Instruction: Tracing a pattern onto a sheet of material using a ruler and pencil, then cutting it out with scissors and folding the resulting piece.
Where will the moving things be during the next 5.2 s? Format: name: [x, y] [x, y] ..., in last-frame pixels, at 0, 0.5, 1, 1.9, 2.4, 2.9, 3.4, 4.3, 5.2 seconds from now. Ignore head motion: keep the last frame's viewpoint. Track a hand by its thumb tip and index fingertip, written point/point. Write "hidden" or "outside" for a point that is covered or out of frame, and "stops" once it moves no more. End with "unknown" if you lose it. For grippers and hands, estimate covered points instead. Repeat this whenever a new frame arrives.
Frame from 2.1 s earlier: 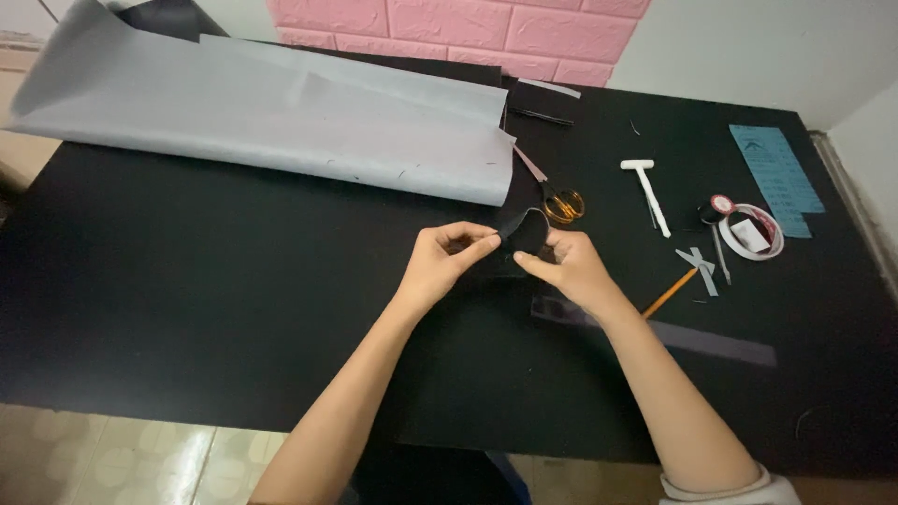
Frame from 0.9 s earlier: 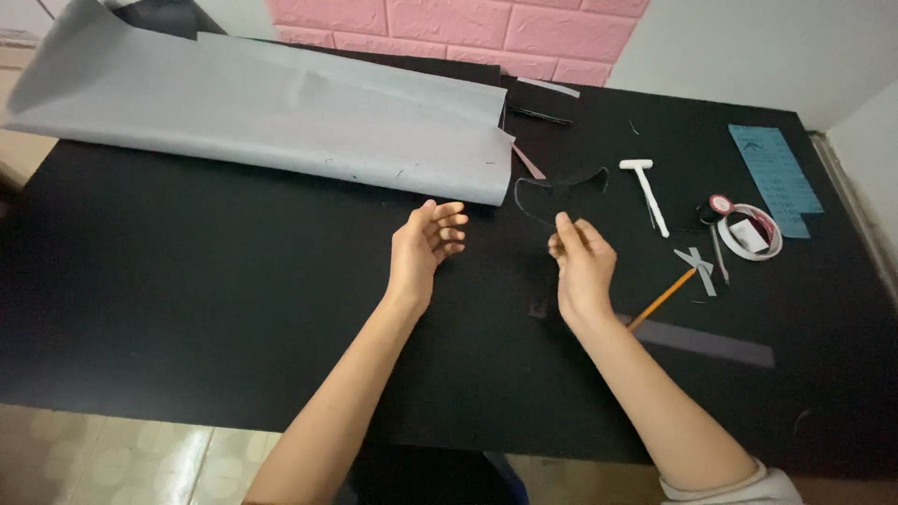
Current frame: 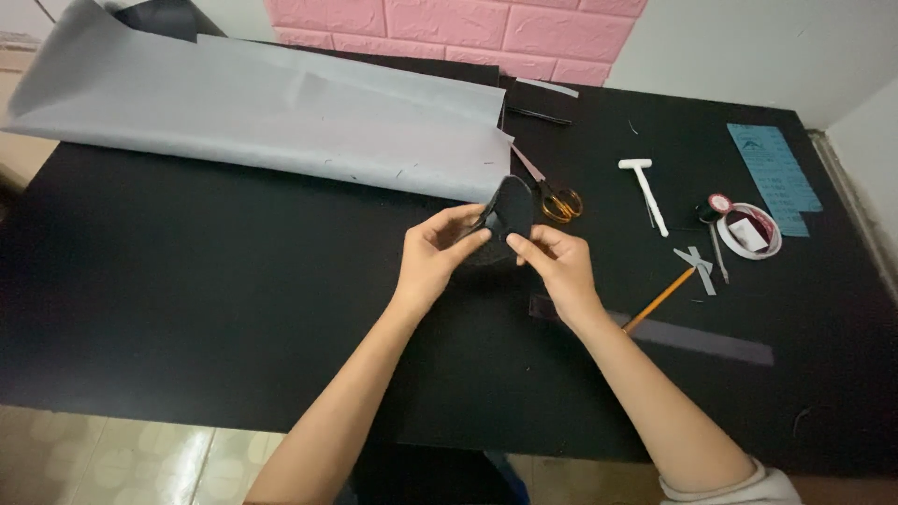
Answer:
black heart-shaped leather piece with gray backing: [502, 224] [486, 252] [490, 260] [491, 255] [493, 258] [486, 237] [468, 241] [490, 266] [492, 273]
bunch of small gray strips: [697, 267] [697, 267] [697, 267] [697, 267] [697, 267] [697, 267] [696, 268] [585, 246] [514, 245]
left hand: [501, 234]/[490, 204] [482, 233]/[487, 233] [485, 238]/[490, 235] [522, 290]/[528, 233] [530, 309]/[528, 261] [492, 258]/[519, 220] [467, 236]/[511, 216] [470, 266]/[521, 252] [516, 307]/[526, 290]
right hand: [509, 236]/[514, 255] [491, 268]/[491, 235] [489, 286]/[488, 254] [491, 284]/[497, 281] [491, 293]/[492, 263] [723, 184]/[720, 172] [704, 277]/[708, 267] [570, 227]/[580, 235] [502, 296]/[493, 292]

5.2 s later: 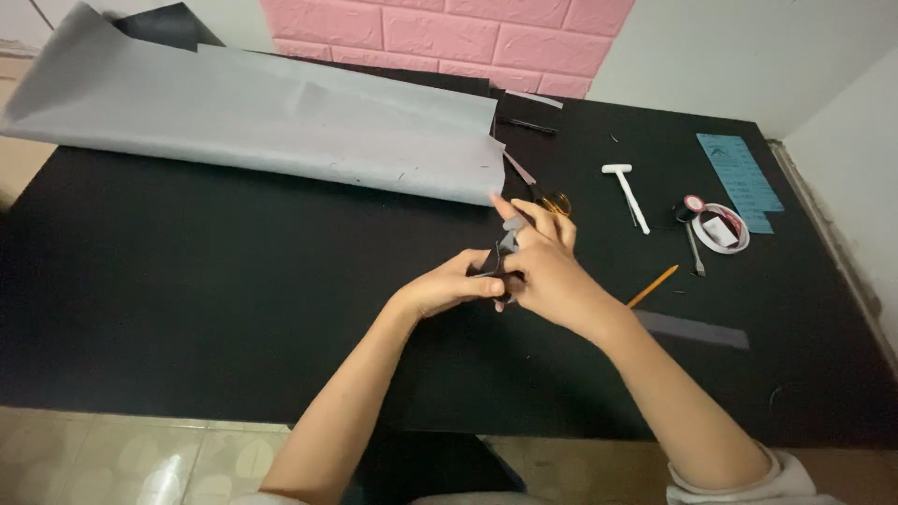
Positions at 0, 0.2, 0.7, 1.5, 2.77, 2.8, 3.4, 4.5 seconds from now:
black heart-shaped leather piece with gray backing: [495, 265] [497, 267] [496, 271] [499, 267] [501, 248] [501, 247] [496, 234] [487, 216]
bunch of small gray strips: [515, 238] [522, 271] hidden hidden hidden hidden hidden hidden
left hand: [520, 294]/[527, 281] [488, 290]/[518, 270] [504, 304]/[513, 278] [497, 284]/[492, 276] [521, 273]/[533, 254] [518, 267]/[531, 251] [510, 236]/[518, 244] [499, 240]/[494, 242]
right hand: [504, 287]/[496, 284] [500, 279]/[493, 273] [486, 297]/[491, 287] [476, 321]/[493, 303] [514, 268]/[515, 263] [515, 265]/[517, 260] [509, 226]/[512, 221] [505, 230]/[509, 220]

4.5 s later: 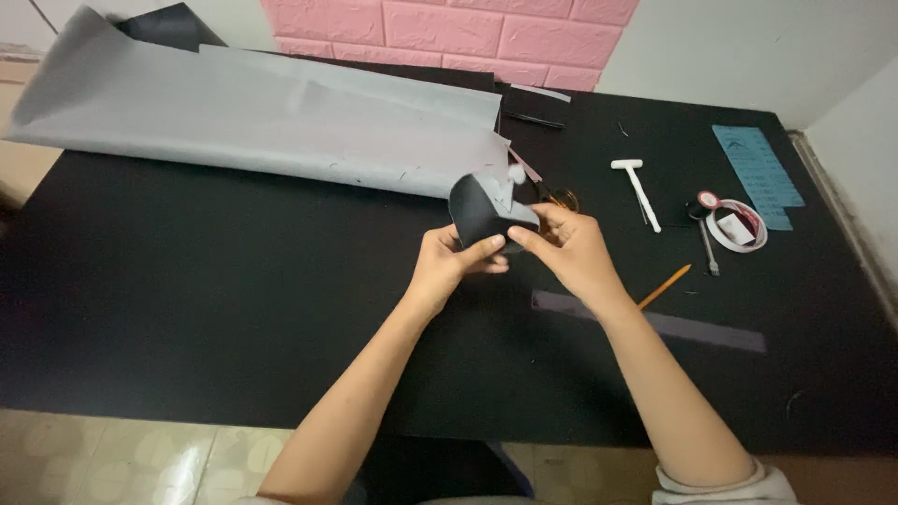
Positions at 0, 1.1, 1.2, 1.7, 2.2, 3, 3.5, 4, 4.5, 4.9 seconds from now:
black heart-shaped leather piece with gray backing: [490, 216] [492, 232] [497, 237] [496, 213] [505, 221] [504, 223] [490, 237] [482, 252] [490, 242] [498, 237]
left hand: [502, 241]/[498, 243] [471, 207]/[506, 222] [482, 219]/[497, 218] [483, 228]/[472, 214] [489, 242]/[498, 227] [490, 223]/[505, 226] [471, 220]/[476, 237] [462, 218]/[458, 244] [457, 214]/[472, 235] [492, 236]/[489, 231]
right hand: [508, 231]/[513, 221] [504, 232]/[497, 225] [499, 235]/[511, 220] [534, 217]/[540, 218] [508, 231]/[504, 243] [508, 234]/[516, 242] [492, 252]/[502, 250] [484, 260]/[491, 260] [496, 250]/[505, 251] [514, 229]/[542, 196]

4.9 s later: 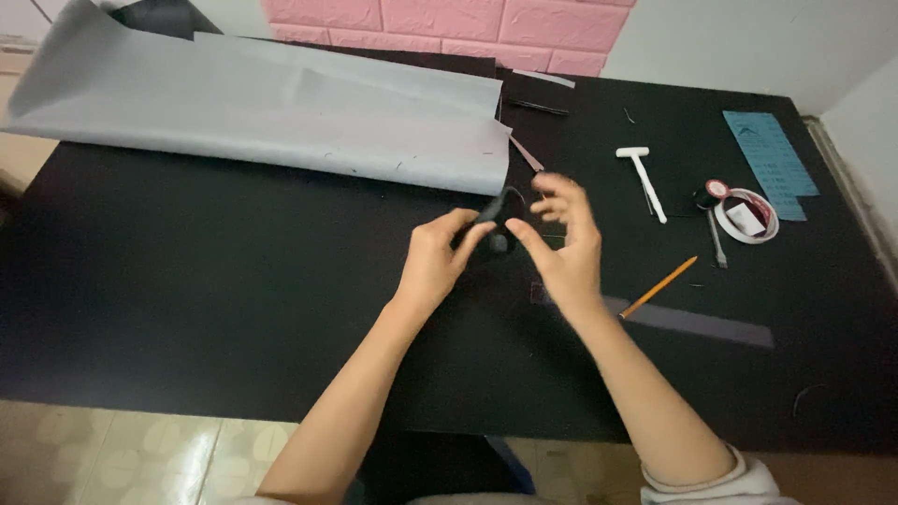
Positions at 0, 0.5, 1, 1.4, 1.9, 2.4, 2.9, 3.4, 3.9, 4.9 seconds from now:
black heart-shaped leather piece with gray backing: [495, 227] [511, 245] [510, 256] [511, 258] [509, 255] [512, 233] [509, 225] [452, 189] [443, 186] [516, 230]
left hand: [488, 227]/[486, 222] [497, 238]/[498, 225] [506, 243]/[512, 227] [504, 238]/[510, 228] [502, 236]/[504, 221] [513, 256]/[512, 245] [501, 248]/[502, 235] [460, 205]/[459, 210] [451, 201]/[450, 211] [511, 232]/[508, 230]
right hand: [510, 220]/[540, 185] [525, 225]/[524, 211] [516, 240]/[514, 225] [521, 235]/[515, 227] [512, 233]/[509, 222] [525, 214]/[527, 211] [614, 186]/[588, 179] [570, 193]/[549, 195] [580, 185]/[536, 207] [535, 213]/[532, 219]

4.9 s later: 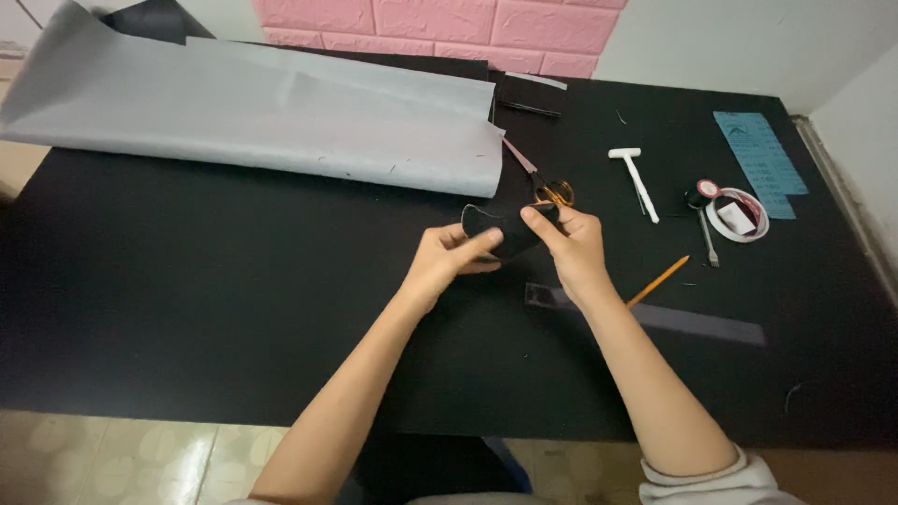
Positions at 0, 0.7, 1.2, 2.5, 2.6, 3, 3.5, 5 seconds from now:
black heart-shaped leather piece with gray backing: [509, 231] [510, 243] [515, 244] [509, 225] [507, 226] [505, 230] [481, 213] [547, 208]
left hand: [504, 234]/[501, 232] [483, 222]/[486, 223] [483, 220]/[496, 222] [446, 194]/[473, 202] [447, 194]/[474, 204] [497, 248]/[491, 229] [483, 227]/[477, 223] [419, 187]/[458, 196]
right hand: [528, 215]/[525, 221] [524, 213]/[521, 224] [533, 214]/[531, 223] [506, 237]/[504, 226] [508, 243]/[506, 230] [495, 248]/[503, 251] [518, 222]/[516, 208] [560, 202]/[552, 205]

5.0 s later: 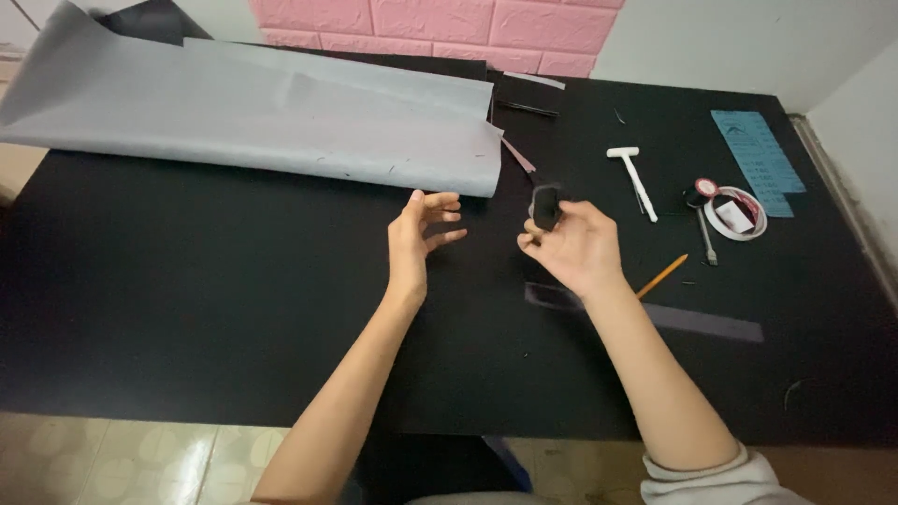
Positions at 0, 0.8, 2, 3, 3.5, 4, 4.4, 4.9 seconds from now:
black heart-shaped leather piece with gray backing: [546, 208] [540, 208] [482, 245] [390, 192] [413, 209] [462, 224] [467, 234] [476, 250]
left hand: [418, 187]/[457, 196] [426, 190]/[461, 198] [488, 231]/[489, 225] [370, 181]/[367, 174] [392, 189]/[389, 195] [448, 204]/[440, 203] [453, 216]/[447, 213] [468, 234]/[468, 228]
right hand: [558, 201]/[551, 204] [546, 214]/[544, 202] [494, 245]/[494, 239] [742, 168]/[690, 182] [767, 218]/[769, 217] [652, 197]/[653, 181] [648, 247]/[658, 238] [685, 210]/[686, 212]

